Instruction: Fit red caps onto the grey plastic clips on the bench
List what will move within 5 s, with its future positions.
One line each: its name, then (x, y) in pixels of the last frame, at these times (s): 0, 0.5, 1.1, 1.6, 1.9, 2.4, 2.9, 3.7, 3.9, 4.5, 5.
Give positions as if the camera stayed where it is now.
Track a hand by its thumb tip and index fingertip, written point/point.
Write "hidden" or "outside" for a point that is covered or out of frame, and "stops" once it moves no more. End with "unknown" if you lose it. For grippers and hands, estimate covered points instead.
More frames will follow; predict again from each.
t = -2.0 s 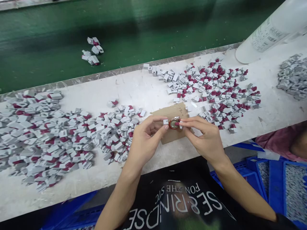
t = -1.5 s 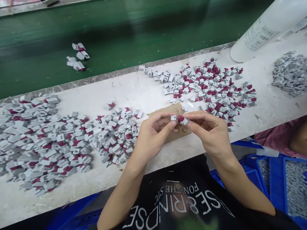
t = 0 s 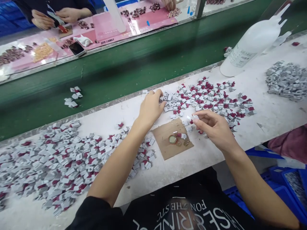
grey plastic clip: (163, 98) (163, 116) (164, 133) (162, 133) (161, 140) (157, 144) (164, 137) (173, 135) (174, 134) (152, 119) hidden
grey clip with red cap: (193, 119) (191, 121) (182, 135) (181, 140) (178, 141) (178, 140) (180, 135) (178, 136) (180, 135) (154, 121) hidden
left hand: (163, 102)/(163, 98) (166, 117)/(166, 114) (165, 132)/(165, 131) (166, 135)/(165, 131) (161, 138)/(164, 137) (157, 147)/(160, 143) (166, 140)/(164, 134) (179, 138)/(175, 135) (179, 137)/(178, 133) (151, 117)/(152, 119) (149, 103)/(151, 88)
right hand: (192, 119)/(192, 117) (193, 121)/(195, 119) (182, 136)/(182, 134) (181, 142)/(179, 138) (179, 143)/(177, 139) (180, 142)/(178, 139) (181, 137)/(182, 132) (179, 139)/(178, 136) (181, 137)/(179, 134) (198, 120)/(197, 119) (184, 94)/(182, 90)

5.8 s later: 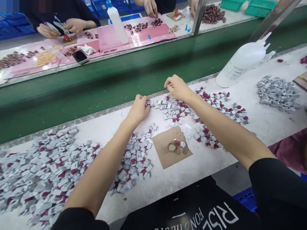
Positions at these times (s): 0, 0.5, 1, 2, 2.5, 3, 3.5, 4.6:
grey plastic clip: hidden hidden (150, 110) (175, 148) (164, 152) (162, 151) (164, 152) (177, 145)
grey clip with red cap: hidden hidden (217, 110) (183, 149) (181, 148) (178, 148) (181, 147) (181, 146)
left hand: (148, 106)/(151, 102) (148, 107)/(150, 105) (151, 112)/(152, 110) (184, 150)/(186, 146) (170, 152)/(169, 147) (163, 149)/(163, 148) (169, 153)/(168, 150) (181, 149)/(179, 146)
right hand: (168, 85)/(163, 88) (164, 95)/(162, 94) (212, 110)/(210, 112) (185, 147)/(185, 149) (185, 150)/(183, 150) (180, 150)/(178, 151) (182, 148)/(183, 148) (182, 150)/(183, 147)

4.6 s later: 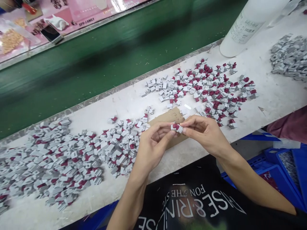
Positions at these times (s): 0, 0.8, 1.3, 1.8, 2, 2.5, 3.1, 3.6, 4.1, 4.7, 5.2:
grey plastic clip: (173, 127) (141, 108) hidden hidden hidden hidden hidden hidden hidden hidden hidden
grey clip with red cap: (178, 128) (144, 109) hidden hidden hidden hidden hidden hidden hidden hidden hidden
grey plastic clip: hidden hidden (142, 94) (168, 109) (167, 113) (163, 122) (153, 129) (152, 131) (153, 138) (163, 127) (167, 129)
grey clip with red cap: hidden hidden hidden (181, 103) (180, 104) (175, 119) (178, 126) (175, 130) (175, 131) (174, 128) (174, 130)
left hand: (178, 130)/(177, 127) (142, 110)/(142, 111) (143, 97)/(144, 94) (175, 109)/(176, 107) (174, 112)/(173, 106) (175, 119)/(174, 117) (157, 131)/(159, 124) (158, 131)/(160, 127) (159, 140)/(161, 140) (171, 130)/(165, 127) (177, 134)/(168, 131)
right hand: (178, 131)/(180, 128) (195, 99)/(194, 94) (196, 102)/(189, 97) (180, 105)/(188, 102) (180, 108)/(184, 101) (175, 123)/(177, 118) (178, 128)/(179, 126) (179, 132)/(175, 133) (180, 132)/(175, 132) (177, 128)/(176, 127) (175, 131)/(174, 129)

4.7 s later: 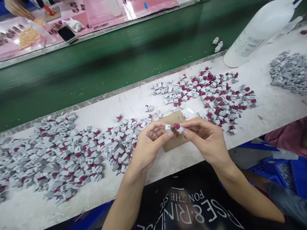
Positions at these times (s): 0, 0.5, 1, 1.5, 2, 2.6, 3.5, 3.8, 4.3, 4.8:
grey plastic clip: (168, 127) (173, 130) (166, 118) hidden hidden hidden hidden hidden hidden hidden
grey clip with red cap: (179, 128) (178, 131) (171, 119) hidden hidden hidden hidden hidden hidden hidden
left hand: (175, 131)/(170, 127) (182, 135)/(173, 132) (176, 124)/(173, 117) (149, 104)/(149, 105) (151, 104)/(148, 103) (152, 105)/(148, 102) (149, 110)/(149, 107) (143, 93)/(143, 89) (153, 66)/(151, 61) (147, 77)/(145, 61)
right hand: (182, 129)/(181, 128) (180, 132)/(179, 130) (171, 121)/(171, 119) (189, 73)/(187, 67) (181, 54)/(179, 49) (217, 91)/(214, 89) (213, 90)/(211, 86) (212, 92)/(213, 84) (209, 101)/(207, 99) (194, 96)/(193, 93)

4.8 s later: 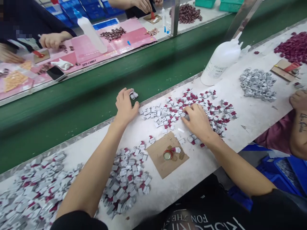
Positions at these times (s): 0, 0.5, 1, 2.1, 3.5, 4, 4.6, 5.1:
small bunch of assembled clips: (134, 95) (39, 136) stops
grey plastic clip: hidden (143, 119) (145, 146) (152, 163) (168, 162) (170, 145) (144, 121) (139, 96)
grey clip with red cap: hidden (180, 132) (176, 145) (166, 166) (174, 163) (175, 146) (148, 121) (142, 95)
left hand: (138, 104)/(134, 91) (144, 122)/(146, 119) (153, 141)/(151, 138) (161, 155)/(160, 150) (175, 155)/(176, 151) (169, 145)/(169, 145) (152, 124)/(149, 122) (145, 96)/(144, 94)
right hand: (184, 116)/(182, 113) (182, 128)/(182, 123) (181, 139)/(185, 134) (176, 155)/(176, 154) (175, 156)/(175, 152) (179, 136)/(172, 136) (183, 122)/(180, 125) (181, 127)/(179, 127)

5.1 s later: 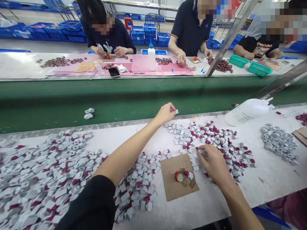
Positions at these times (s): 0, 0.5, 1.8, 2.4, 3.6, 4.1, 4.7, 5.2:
grey plastic clip: (174, 111) (175, 107) (169, 115) stops
grey plastic clip: hidden hidden (185, 159) (194, 162) (177, 158) (179, 158) (192, 165) (192, 164)
grey clip with red cap: hidden hidden (203, 160) (200, 165) (189, 180) (194, 179) (201, 168) (198, 167)
left hand: (176, 112)/(175, 111) (175, 108)/(175, 107) (192, 162)/(188, 158) (200, 165)/(195, 161) (183, 162)/(176, 157) (182, 162)/(178, 158) (198, 168)/(194, 165) (195, 169)/(193, 165)
right hand: (199, 152)/(197, 151) (200, 150)/(197, 149) (207, 159)/(203, 157) (203, 166)/(200, 162) (193, 184)/(189, 182) (197, 181)/(197, 180) (204, 169)/(203, 167) (201, 168)/(200, 168)

